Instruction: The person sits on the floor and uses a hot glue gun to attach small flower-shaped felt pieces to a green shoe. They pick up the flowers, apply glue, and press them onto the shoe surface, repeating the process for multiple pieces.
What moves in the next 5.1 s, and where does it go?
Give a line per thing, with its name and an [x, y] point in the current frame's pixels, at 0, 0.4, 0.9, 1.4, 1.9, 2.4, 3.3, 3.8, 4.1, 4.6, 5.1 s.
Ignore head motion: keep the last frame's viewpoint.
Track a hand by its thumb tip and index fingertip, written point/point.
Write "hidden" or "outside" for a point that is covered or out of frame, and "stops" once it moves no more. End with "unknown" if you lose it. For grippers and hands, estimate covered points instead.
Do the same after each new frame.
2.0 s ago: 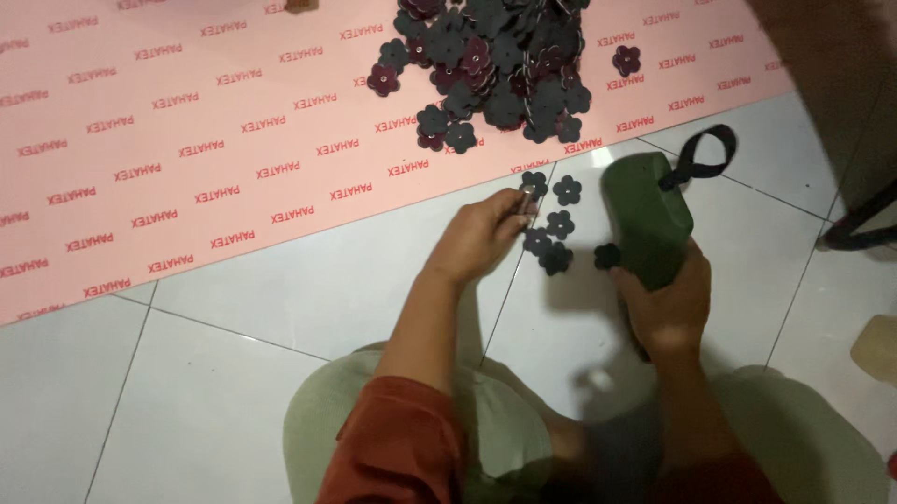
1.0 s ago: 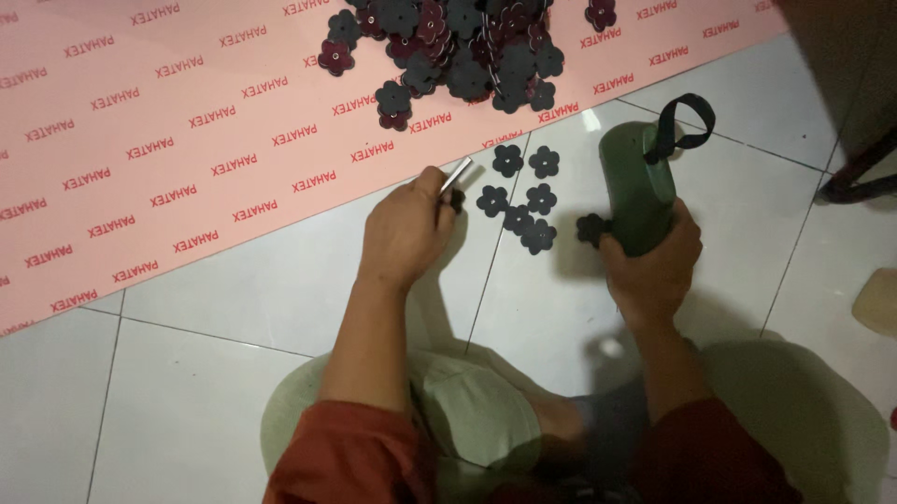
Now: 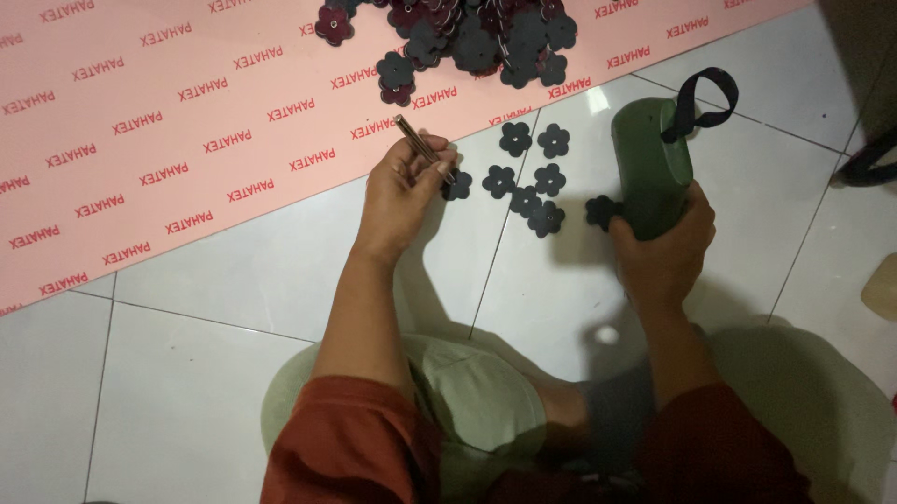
green shoe last: [653, 172] [653, 171] [653, 172] [653, 172] [678, 211] [509, 200] [647, 178] stops
metal punch rod: [421, 146] [424, 145] [427, 147] [463, 173] [470, 172] [448, 136] [405, 67] [452, 144] [423, 151] [430, 151] [435, 145]
dark flower cutout: [457, 183] [457, 184] [459, 184] hidden hidden hidden [506, 170] stops
maroon and black flower cutout: [397, 92] [397, 92] [397, 92] [397, 92] [397, 92] [397, 92] hidden hidden [442, 160] stops
left hand: [452, 155]/[450, 135] [451, 157]/[450, 141] [455, 159]/[453, 139] [467, 185]/[466, 171] [471, 186]/[469, 172] [468, 184]/[464, 178] [410, 86]/[392, 56] [451, 166]/[445, 142] [423, 169]/[414, 152] [430, 169]/[414, 137] [433, 159]/[424, 145]
right hand: [615, 224]/[696, 183] [615, 227]/[693, 183] [617, 226]/[692, 183] [616, 227]/[691, 184] [565, 290]/[602, 213] [518, 272]/[549, 193] [618, 231]/[687, 187] [616, 229]/[685, 185] stops

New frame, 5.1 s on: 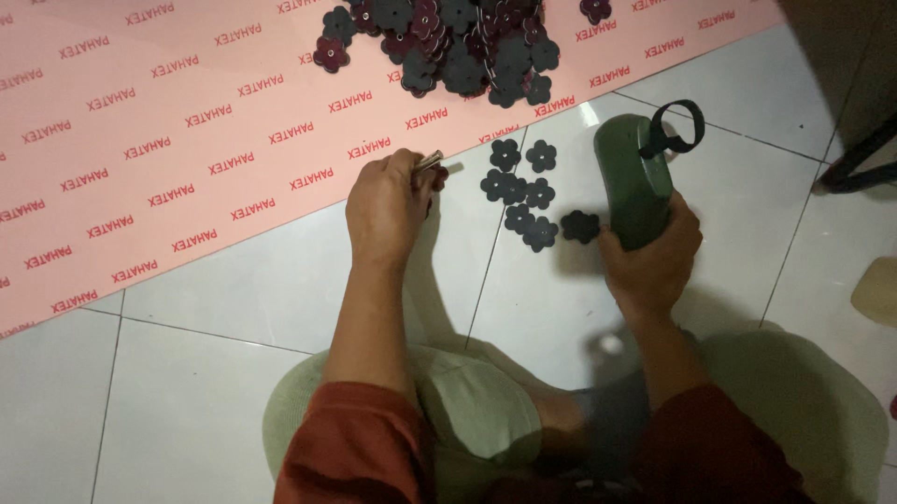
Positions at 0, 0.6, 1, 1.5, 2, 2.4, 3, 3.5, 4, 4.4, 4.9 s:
metal punch rod: [428, 162] [455, 165] [486, 191] [373, 137] [422, 153] [422, 154] [424, 154] [445, 161] [427, 149] stops
maroon and black flower cutout: [436, 178] [442, 180] [447, 181] [453, 183] stops
left hand: [426, 176]/[417, 162] [433, 172]/[431, 171] [465, 196]/[459, 195] [396, 135]/[408, 121] [441, 160]/[440, 151] [445, 156]/[443, 148] [447, 156]/[446, 147] [460, 173]/[453, 168] [450, 160]/[441, 157] stops

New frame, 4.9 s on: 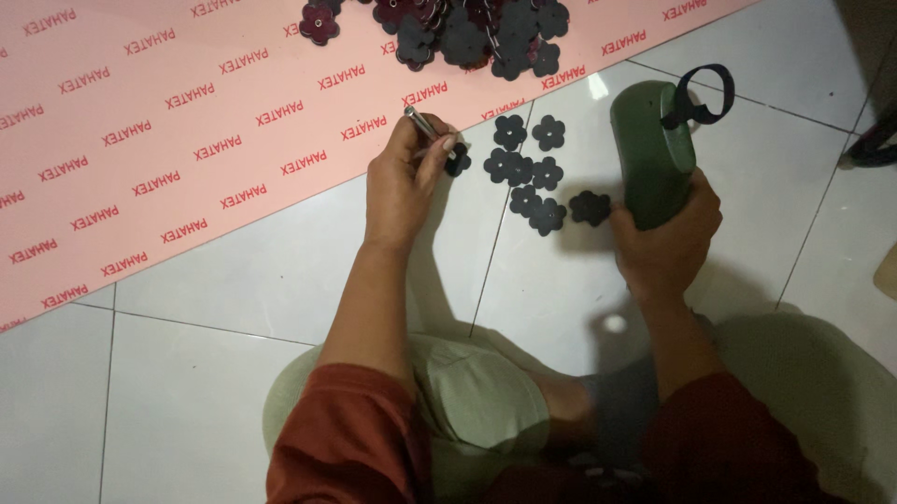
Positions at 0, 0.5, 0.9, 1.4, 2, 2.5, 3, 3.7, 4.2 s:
green shoe last: [655, 158] [655, 158] [654, 157] [654, 158] [652, 158] [641, 188] [519, 184] [660, 159] [661, 182]
metal punch rod: [425, 127] [430, 128] [426, 127] [429, 127] [456, 140] [468, 142] [432, 122] [373, 89] [212, 373]
maroon and black flower cutout: [457, 160] [459, 160] [458, 159] [459, 159] hidden hidden hidden [481, 172] [479, 171]
left hand: [453, 136]/[443, 133] [455, 138]/[446, 138] [452, 141]/[443, 142] [454, 140]/[447, 137] [467, 157]/[456, 148] [472, 159]/[468, 141] [461, 164]/[465, 141] [400, 116]/[416, 102] [225, 353]/[228, 374]
right hand: [617, 211]/[692, 171] [616, 210]/[695, 169] [614, 209]/[692, 167] [616, 211]/[691, 170] [614, 211]/[684, 172] [553, 273]/[608, 200] [522, 257]/[578, 174] [625, 209]/[691, 167] [499, 207]/[485, 181]

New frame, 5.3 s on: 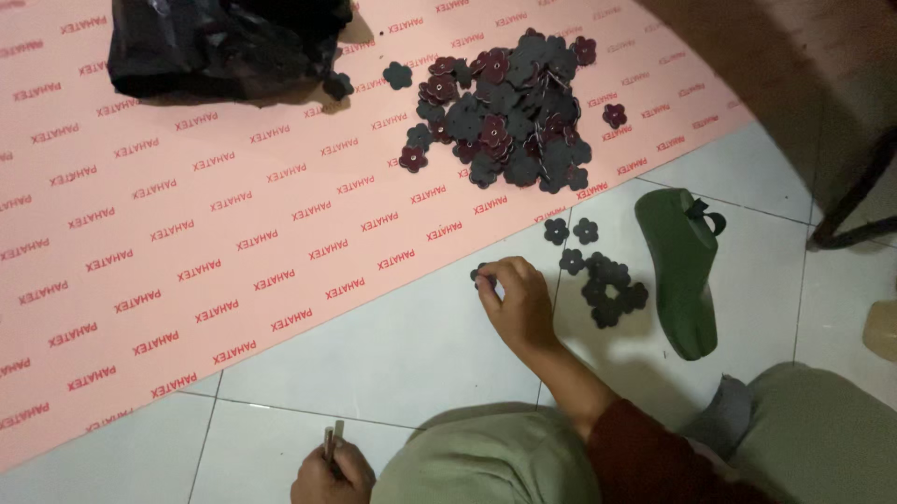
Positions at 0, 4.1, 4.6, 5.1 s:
metal punch rod: [329, 448] hidden hidden [318, 466]
maroon and black flower cutout: hidden [504, 199] [519, 209] [514, 305]
right hand: [480, 280]/[485, 273] [508, 250]/[522, 246] [529, 222]/[529, 213] [524, 311]/[524, 297]

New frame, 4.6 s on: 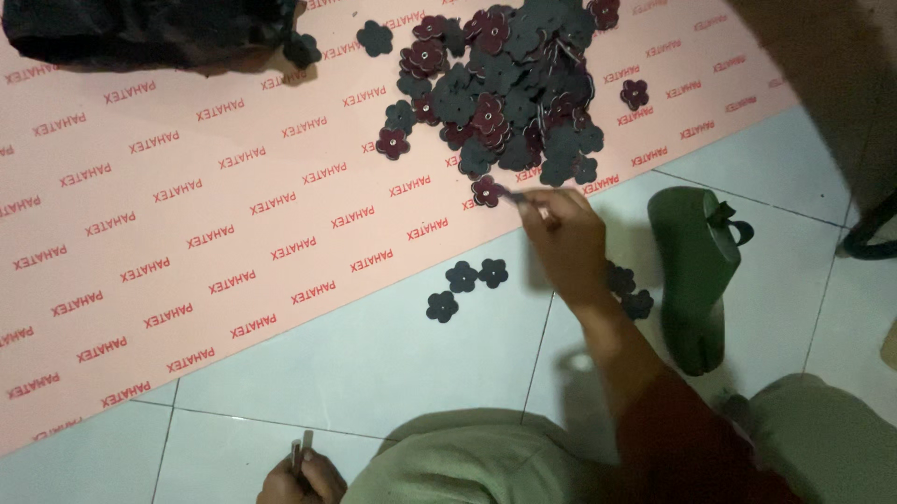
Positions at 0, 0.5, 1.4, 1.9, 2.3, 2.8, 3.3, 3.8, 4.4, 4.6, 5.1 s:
metal punch rod: hidden [291, 462] [303, 455] [313, 449] [312, 448] [302, 450] [302, 451] [309, 446] [311, 440] [307, 444] [304, 446]
maroon and black flower cutout: [513, 197] [500, 308] stops
maroon and black flower cutout: [485, 190] [485, 190] [485, 188] [414, 302] [405, 295] stops
dark flower cutout: [556, 169] [556, 169] [556, 169] [556, 169] [556, 169] [556, 169] [555, 175] [424, 332] [409, 323] stops
right hand: [524, 212]/[524, 202] [511, 313]/[513, 299] [481, 195]/[491, 184] [427, 291]/[429, 279] [413, 294]/[415, 291] [529, 203]/[542, 185] [567, 178]/[580, 172] [438, 329]/[445, 322] [414, 323]/[415, 320] [420, 325]/[415, 315] [577, 156]/[593, 133]

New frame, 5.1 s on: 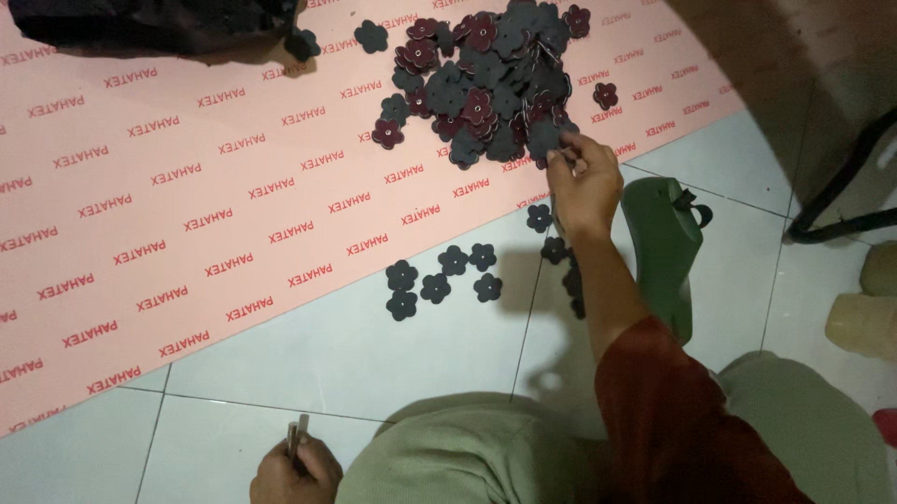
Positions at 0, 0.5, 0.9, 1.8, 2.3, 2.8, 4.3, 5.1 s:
dark flower cutout: [566, 158] [538, 187] [435, 321] [428, 319] stops
dark flower cutout: hidden hidden [563, 165] [563, 165] [566, 164] [514, 248] [457, 307] [457, 307]
dark flower cutout: hidden hidden hidden hidden hidden hidden [551, 143] [547, 174]
right hand: [554, 154]/[567, 133] [552, 188]/[552, 183] [443, 314]/[443, 300] [470, 275]/[462, 263] [558, 175]/[576, 158] [528, 256]/[528, 244] [555, 153]/[563, 143] [566, 179]/[564, 181]

